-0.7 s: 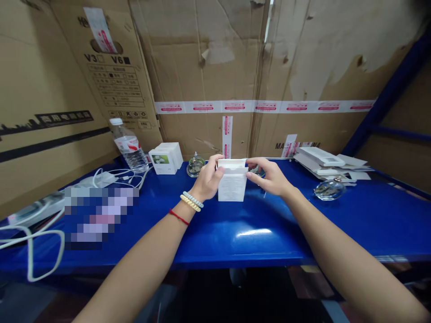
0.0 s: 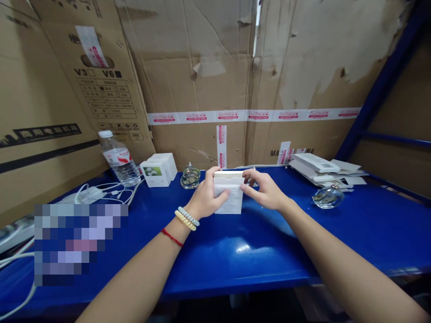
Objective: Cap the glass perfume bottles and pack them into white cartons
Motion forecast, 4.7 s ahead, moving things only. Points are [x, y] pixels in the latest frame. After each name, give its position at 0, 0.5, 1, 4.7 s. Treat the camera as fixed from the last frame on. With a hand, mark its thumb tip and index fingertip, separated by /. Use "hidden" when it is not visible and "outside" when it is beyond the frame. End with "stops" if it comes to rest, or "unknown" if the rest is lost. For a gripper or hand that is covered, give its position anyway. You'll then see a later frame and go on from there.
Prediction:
right hand: [241, 187]/[240, 182] [238, 188]/[238, 176] outside/[218, 312] unknown

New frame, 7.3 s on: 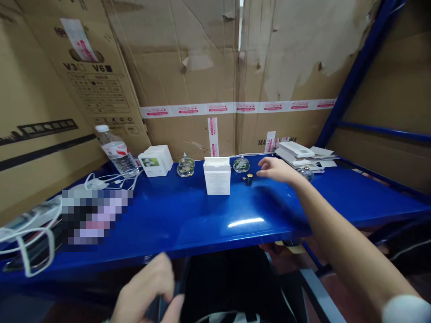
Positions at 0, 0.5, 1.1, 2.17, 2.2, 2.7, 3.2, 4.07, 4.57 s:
white carton with pink flower picture: [218, 177] [217, 177] [222, 178] [181, 173] [180, 173] [174, 174] [175, 173] [223, 172] [221, 169]
right hand: [257, 173]/[258, 168] [241, 180]/[243, 174] [239, 178]/[236, 171] [253, 167]/[253, 167] [253, 167]/[253, 167] [254, 166]/[257, 160] [249, 155]/[253, 148] [209, 187]/[212, 165] [219, 170]/[221, 165]

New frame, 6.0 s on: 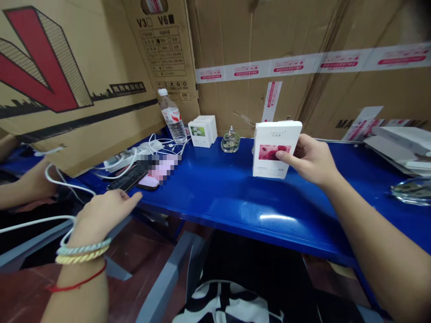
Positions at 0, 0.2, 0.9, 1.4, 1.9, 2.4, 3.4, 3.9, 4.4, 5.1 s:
white carton with pink flower picture: [275, 150] [275, 153] [272, 148] [271, 148] [230, 138] [235, 135] [236, 137] [243, 146] [243, 147] [246, 150]
pinkish oval glass perfume bottle: [263, 149] [263, 149] [263, 149] [263, 149] [263, 149] [263, 149] [266, 151] [268, 153] stops
left hand: [142, 191]/[129, 206] [143, 197]/[131, 215] [251, 144]/[239, 146] [269, 139]/[262, 130] [228, 130]/[230, 119] [230, 129]/[228, 119] [230, 131]/[228, 121] [239, 142]/[238, 129] [237, 144]/[237, 131] [238, 147]/[241, 132]
right hand: [276, 154]/[279, 146] [275, 156]/[280, 149] [279, 146]/[281, 145] [289, 143]/[290, 140] [333, 136]/[333, 134] [268, 160]/[277, 142] [270, 159]/[262, 143] [272, 159]/[271, 140] [263, 164]/[267, 142] [258, 164]/[269, 145]

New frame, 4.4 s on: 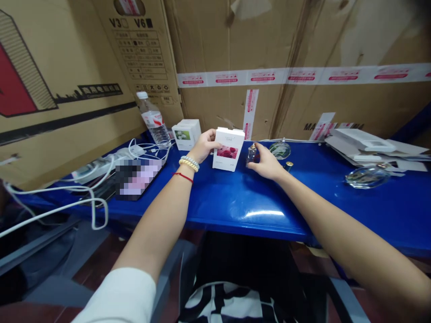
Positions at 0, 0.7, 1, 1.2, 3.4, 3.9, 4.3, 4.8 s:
left hand: [221, 147]/[221, 135] [223, 150]/[224, 136] [226, 148]/[226, 135] [228, 146]/[226, 136] [54, 212]/[76, 214] [144, 178]/[122, 176] [159, 179]/[146, 171] [177, 182]/[168, 173]
right hand: [246, 164]/[249, 145] [242, 165]/[251, 147] [243, 166]/[253, 147] [244, 166]/[252, 146] [245, 165]/[260, 136] stops

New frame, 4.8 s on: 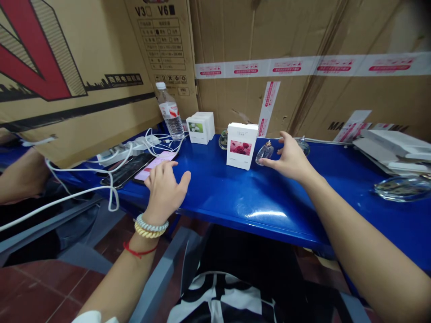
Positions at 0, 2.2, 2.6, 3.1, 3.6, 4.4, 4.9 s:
white carton with pink flower picture: [241, 146] [241, 145] [240, 143] [262, 136] [268, 142] [236, 137] [239, 144]
gold perfume cap: hidden [304, 166] [318, 165] hidden hidden [323, 166] [323, 166]
left hand: [187, 172]/[180, 163] [234, 124]/[229, 114] [247, 143]/[242, 130] [259, 141]/[262, 116] [270, 151]/[274, 130] [233, 121]/[222, 132] [236, 132]/[230, 137]
right hand: [258, 161]/[278, 131] [299, 169]/[304, 166] [318, 166]/[316, 164] [302, 132]/[304, 137] [287, 147]/[295, 134] [330, 119]/[314, 135] [319, 143]/[316, 144]

